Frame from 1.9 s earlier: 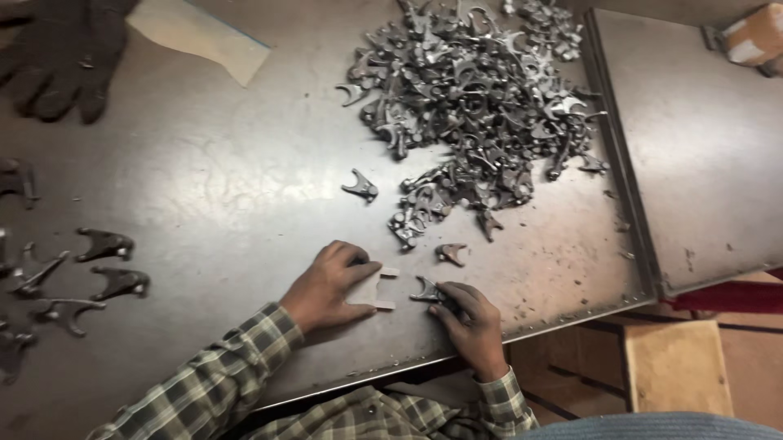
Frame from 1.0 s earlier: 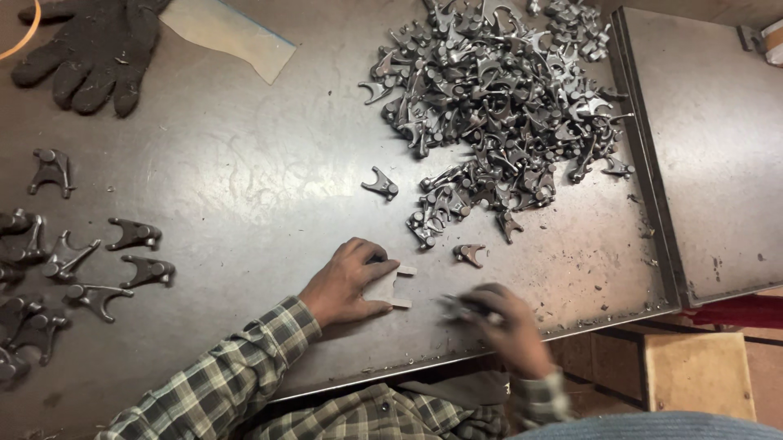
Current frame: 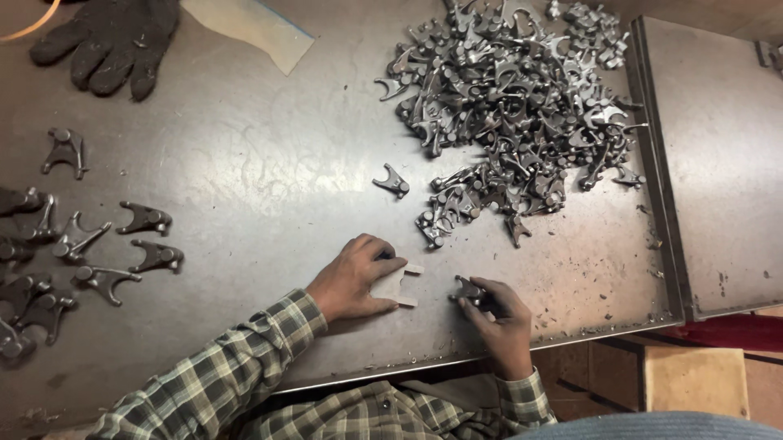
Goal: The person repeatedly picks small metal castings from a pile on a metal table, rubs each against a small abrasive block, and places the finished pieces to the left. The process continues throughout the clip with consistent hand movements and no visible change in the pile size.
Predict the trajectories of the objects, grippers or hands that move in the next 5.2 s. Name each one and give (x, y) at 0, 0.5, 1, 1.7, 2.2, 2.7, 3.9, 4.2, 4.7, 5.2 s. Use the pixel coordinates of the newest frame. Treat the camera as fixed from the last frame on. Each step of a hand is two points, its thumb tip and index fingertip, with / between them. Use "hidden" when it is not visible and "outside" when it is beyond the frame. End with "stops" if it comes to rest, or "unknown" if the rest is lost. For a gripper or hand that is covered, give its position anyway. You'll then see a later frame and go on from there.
small forked metal casting: (466, 291) (429, 287) (524, 323) hidden hidden hidden hidden hidden hidden hidden
small forked metal casting: (431, 230) (431, 230) (431, 230) (440, 254) (423, 283) (685, 216) hidden hidden hidden hidden
small forked metal casting: hidden hidden hidden (432, 215) (432, 215) (432, 215) (426, 284) (464, 279) hidden hidden
small forked metal casting: (393, 182) (393, 182) (393, 182) (393, 182) (393, 182) (393, 182) (393, 182) (393, 182) (391, 175) (450, 273)
right hand: (465, 303)/(475, 279) (435, 299)/(440, 277) (537, 329)/(524, 309) (436, 259)/(448, 240) (430, 295)/(435, 276) (591, 263)/(613, 244) (437, 301)/(435, 287) (466, 287)/(464, 270) (384, 180)/(395, 160) (450, 283)/(457, 264)

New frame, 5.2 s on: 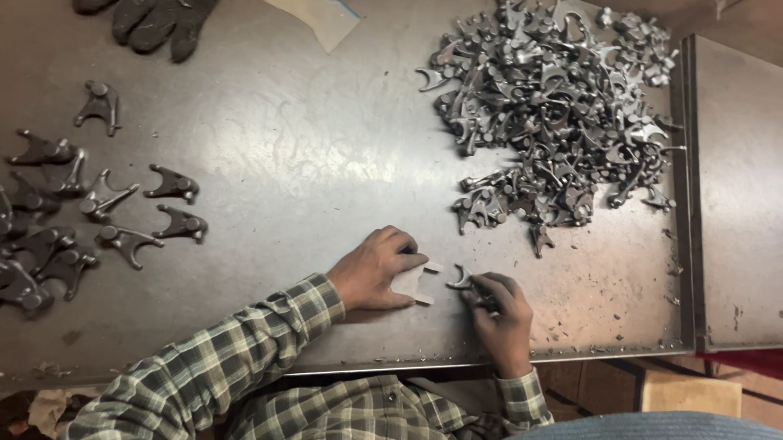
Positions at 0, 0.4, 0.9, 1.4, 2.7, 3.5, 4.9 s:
small forked metal casting: (466, 281) (439, 287) (763, 258) hidden hidden hidden hidden
small forked metal casting: (541, 240) (541, 240) (541, 240) (527, 266) hidden hidden hidden
small forked metal casting: hidden hidden hidden hidden (511, 235) (440, 290) hidden
small forked metal casting: hidden hidden hidden hidden hidden (483, 214) (457, 290)
right hand: (466, 292)/(476, 275) (460, 306)/(452, 282) (692, 277)/(771, 274) (539, 271)/(538, 251) (497, 224)/(511, 208) (444, 305)/(451, 281) (464, 310)/(472, 282)

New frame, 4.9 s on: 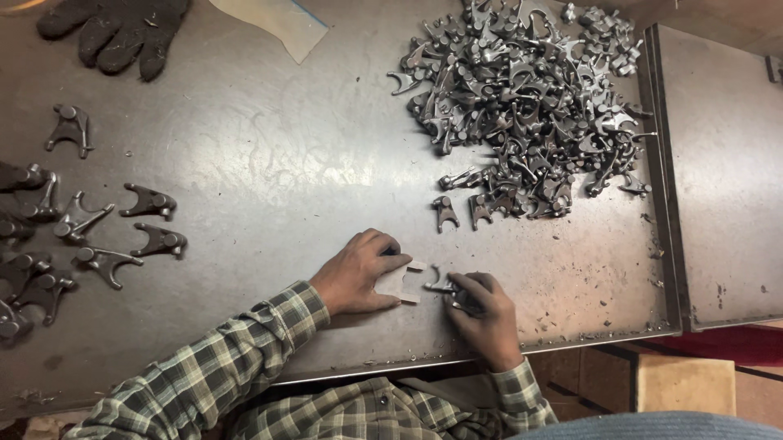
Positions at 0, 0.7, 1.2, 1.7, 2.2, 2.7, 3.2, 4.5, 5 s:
small forked metal casting: (442, 284) (427, 284) (434, 284) (476, 298) hidden hidden hidden hidden hidden
small forked metal casting: (445, 213) (445, 213) (445, 213) (445, 213) (445, 213) (465, 199) (484, 248) hidden hidden
small forked metal casting: hidden hidden hidden hidden hidden hidden hidden (486, 252) (449, 285)
left hand: (401, 304)/(411, 259) (402, 303)/(415, 256) (402, 304)/(417, 258) (405, 305)/(420, 257) (408, 306)/(428, 255) (417, 311)/(440, 258) (408, 311)/(423, 262) (399, 306)/(413, 258) (397, 300)/(411, 256)
right hand: (450, 303)/(456, 274) (442, 303)/(437, 279) (446, 296)/(440, 280) (484, 319)/(479, 291) (524, 217)/(554, 182) (462, 224)/(452, 198) (491, 278)/(505, 261) (472, 248)/(487, 239) (447, 294)/(455, 273)

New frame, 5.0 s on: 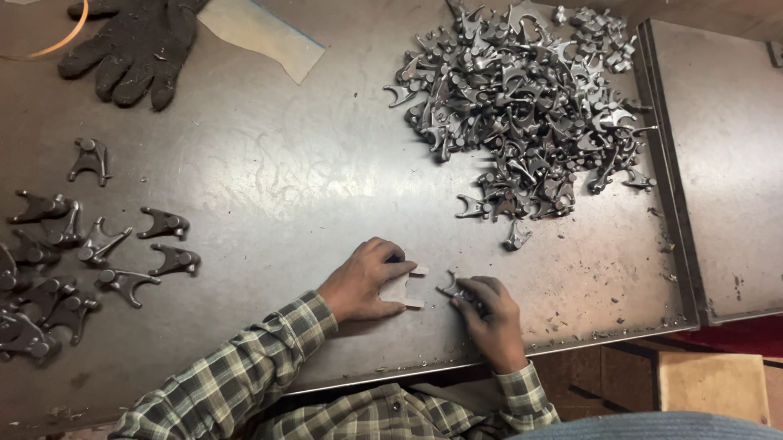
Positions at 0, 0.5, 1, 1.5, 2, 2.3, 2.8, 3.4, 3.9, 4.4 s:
small forked metal casting: (515, 237) (515, 237) (521, 241) (446, 291) (509, 278) hidden hidden hidden hidden hidden
small forked metal casting: (472, 208) (472, 208) (472, 208) (472, 208) (472, 208) (467, 203) (447, 284) (672, 260) hidden hidden
right hand: (455, 299)/(461, 278) (455, 304)/(463, 269) (512, 240)/(522, 231) (452, 300)/(452, 279) (504, 280)/(504, 249) (480, 209)/(483, 189) (453, 293)/(456, 276) (640, 254)/(667, 238) (485, 177)/(511, 148) (484, 241)/(483, 213)

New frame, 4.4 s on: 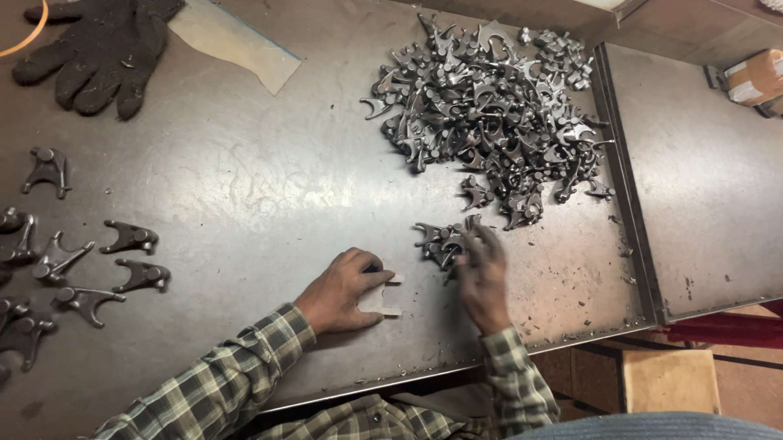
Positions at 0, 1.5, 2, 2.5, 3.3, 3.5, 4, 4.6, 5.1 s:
small forked metal casting: hidden (431, 304) (403, 299) (728, 237) hidden hidden hidden hidden hidden
small forked metal casting: hidden (452, 257) (452, 257) (452, 257) (418, 296) (403, 293) (686, 236) hidden hidden
small forked metal casting: hidden (476, 253) (476, 253) (476, 253) (476, 253) (476, 253) (476, 253) (441, 295) (428, 308)
right hand: (458, 252)/(456, 225) (436, 317)/(441, 294) (414, 312)/(417, 291) (601, 273)/(624, 256) (423, 304)/(425, 283) (409, 304)/(411, 282) (598, 276)/(639, 264) (442, 305)/(450, 285) (438, 320)/(434, 301)

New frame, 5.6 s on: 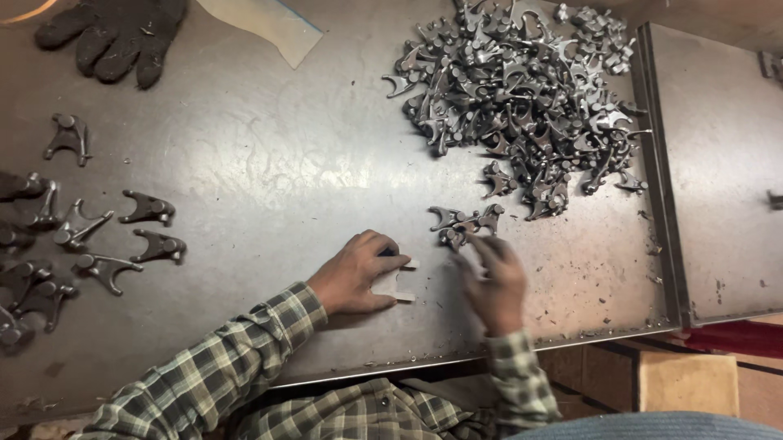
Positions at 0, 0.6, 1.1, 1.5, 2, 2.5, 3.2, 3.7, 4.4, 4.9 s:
small forked metal casting: (451, 240) (464, 280) (429, 287) (424, 283) hidden hidden hidden hidden hidden hidden
small forked metal casting: (443, 218) (443, 218) (443, 218) (443, 218) (434, 213) (424, 241) (433, 266) stops
small forked metal casting: hidden (470, 233) (470, 233) (470, 233) (459, 221) (427, 265) (456, 295) (456, 300) (425, 297) (416, 288)
small forked metal casting: (489, 218) (489, 218) (489, 218) (489, 218) (485, 210) (450, 251) (494, 267) hidden hidden hidden
right hand: (457, 257)/(469, 236) (475, 286)/(483, 264) (433, 295)/(438, 275) (432, 290)/(438, 275) (418, 223)/(459, 200) (431, 249)/(446, 239) (492, 271)/(488, 266) (464, 303)/(480, 297) (429, 304)/(433, 282) (422, 299)/(427, 280)

